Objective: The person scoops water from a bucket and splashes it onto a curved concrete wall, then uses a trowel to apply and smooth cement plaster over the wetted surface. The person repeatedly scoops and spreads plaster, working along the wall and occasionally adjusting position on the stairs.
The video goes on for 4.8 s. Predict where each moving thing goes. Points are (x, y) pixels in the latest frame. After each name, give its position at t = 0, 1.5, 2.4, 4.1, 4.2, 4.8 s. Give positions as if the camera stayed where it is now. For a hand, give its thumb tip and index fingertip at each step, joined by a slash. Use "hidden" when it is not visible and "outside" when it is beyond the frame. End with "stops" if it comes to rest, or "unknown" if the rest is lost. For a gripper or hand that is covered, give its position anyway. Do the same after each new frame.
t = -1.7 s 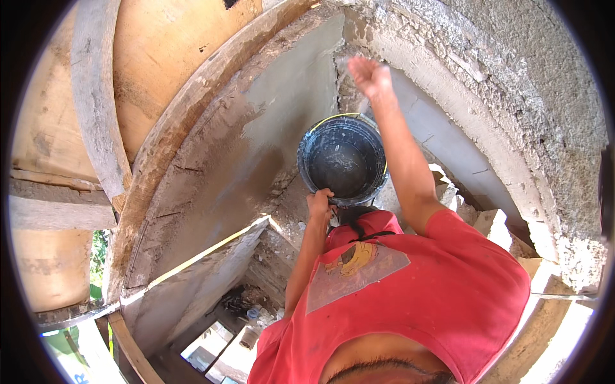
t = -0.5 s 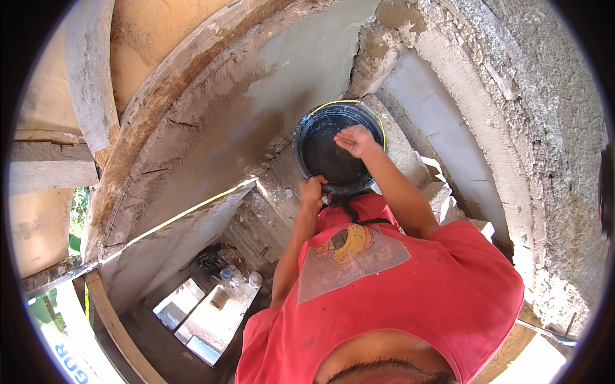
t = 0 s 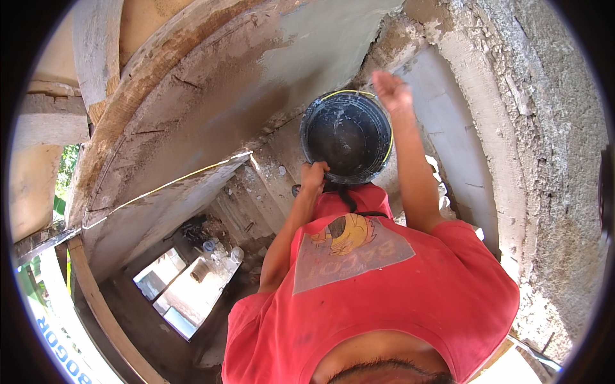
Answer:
dark blue bucket with yellow handle: (346, 137) (282, 168) (260, 175) (254, 191) (254, 189) (250, 184)
left hand: (326, 167)/(325, 165) (286, 200)/(285, 198) (273, 202)/(276, 200) (273, 213)/(274, 210) (272, 213)/(273, 211) (266, 211)/(267, 211)
right hand: (395, 80)/(384, 74) (273, 151)/(264, 158) (202, 152)/(194, 164) (235, 170)/(231, 179) (194, 159)/(188, 170) (267, 164)/(268, 171)

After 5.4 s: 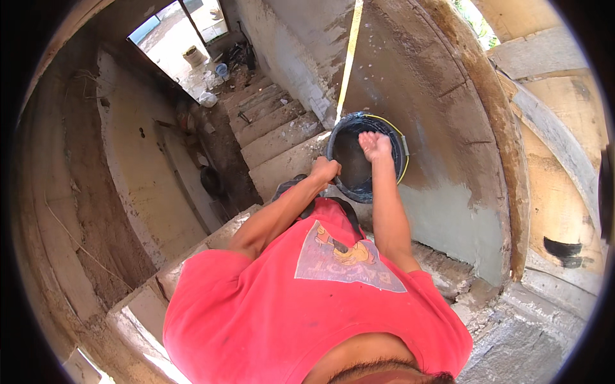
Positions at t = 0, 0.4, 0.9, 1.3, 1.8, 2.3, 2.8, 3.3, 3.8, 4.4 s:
dark blue bucket with yellow handle: (366, 157) (363, 159) (359, 153) (353, 155) (363, 160) (359, 163) (363, 167) (361, 168) (367, 167) (368, 165)
right hand: (378, 132)/(369, 130) (371, 139)/(359, 134) (367, 149)/(359, 151) (383, 110)/(369, 103) (358, 165)/(350, 166) (407, 95)/(393, 85) (360, 175)/(351, 175) (406, 112)/(396, 105) (368, 155)/(358, 151) (368, 165)/(361, 165)

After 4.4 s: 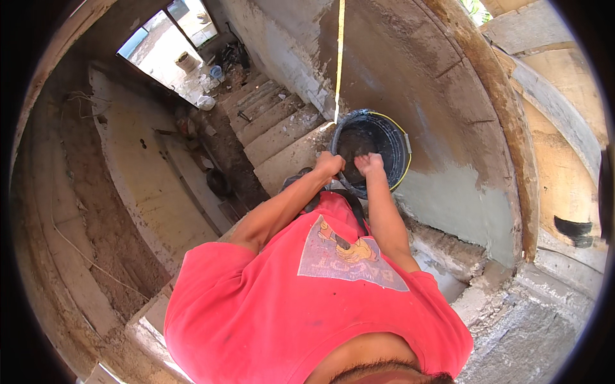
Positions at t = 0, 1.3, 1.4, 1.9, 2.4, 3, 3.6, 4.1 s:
dark blue bucket with yellow handle: (370, 154) (367, 165) (370, 168) (375, 174) (376, 175) (370, 172) (390, 204) (383, 285)
left hand: (341, 165)/(340, 166) (343, 170)/(342, 167) (345, 172)/(344, 169) (346, 176)/(345, 173) (347, 175)/(346, 174) (343, 171)/(342, 167) (361, 184)/(363, 181) (356, 190)/(350, 187)
right hand: (371, 153)/(364, 154) (424, 110)/(414, 99) (427, 114)/(417, 105) (374, 176)/(367, 171) (396, 166)/(388, 160) (446, 154)/(439, 143) (418, 241)/(415, 240) (382, 291)/(379, 290)

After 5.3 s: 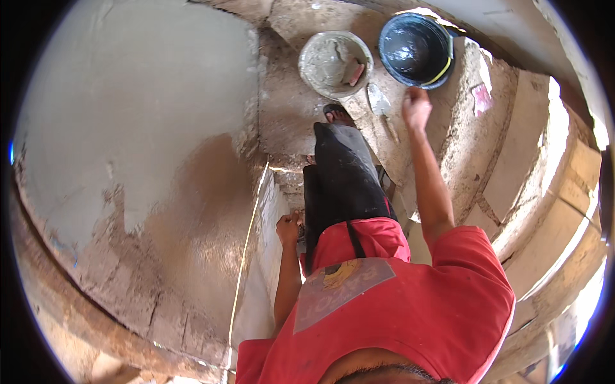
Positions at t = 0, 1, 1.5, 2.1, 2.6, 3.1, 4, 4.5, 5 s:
red plastic plaster scraper: (356, 74) (356, 74) (349, 70) (341, 62) (335, 45) (343, 45) (334, 62) (340, 60) (325, 91)
left hand: (293, 213)/(295, 217) (308, 179)/(308, 178) (341, 133)/(340, 132) (314, 91)/(308, 87) (318, 86)/(308, 79) (318, 86)/(309, 79) (318, 85)/(308, 79) (318, 85)/(307, 78) (297, 127)/(288, 120)
right hand: (411, 91)/(412, 88) (389, 110)/(395, 109) (356, 69)/(359, 62) (343, 54)/(353, 53) (329, 38)/(334, 39) (343, 45)/(348, 45) (340, 52)/(336, 51) (348, 55)/(343, 51) (338, 86)/(330, 78)

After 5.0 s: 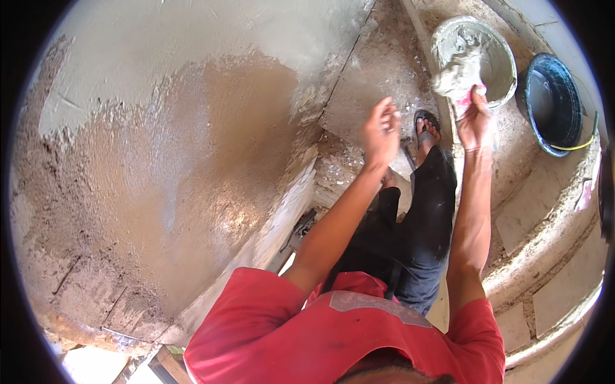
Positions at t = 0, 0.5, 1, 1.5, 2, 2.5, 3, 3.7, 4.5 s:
red plastic plaster scraper: (460, 86) (329, 114) (283, 87) (277, 113) (310, 103) (284, 79) (177, 123) (305, 86) (325, 83)
left hand: (396, 115)/(389, 99) (156, 244)/(136, 250) (160, 230)/(132, 242) (156, 227)/(130, 241) (158, 230)/(130, 245) (164, 224)/(137, 238) (169, 223)/(142, 223) (177, 155)/(153, 142) (192, 150)/(165, 146)
right hand: (478, 91)/(471, 76) (340, 114)/(339, 107) (269, 94)/(271, 89) (271, 129)/(269, 123) (314, 101)/(313, 104) (277, 78)/(275, 86) (187, 152)/(184, 138) (304, 85)/(305, 87) (330, 82)/(327, 84)

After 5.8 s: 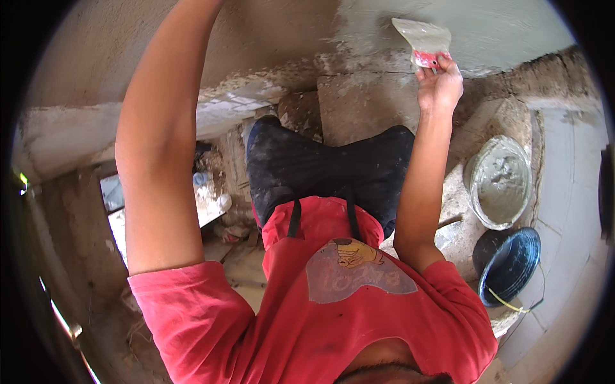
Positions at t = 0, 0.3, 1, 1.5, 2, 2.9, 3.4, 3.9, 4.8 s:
red plastic plaster scraper: (424, 43) (405, 53) (413, 5) (392, 39) outside hidden hidden outside outside
right hand: (441, 58)/(441, 50) (418, 64)/(419, 57) (442, 10)/(430, 6) (405, 36)/(402, 37) outside unknown

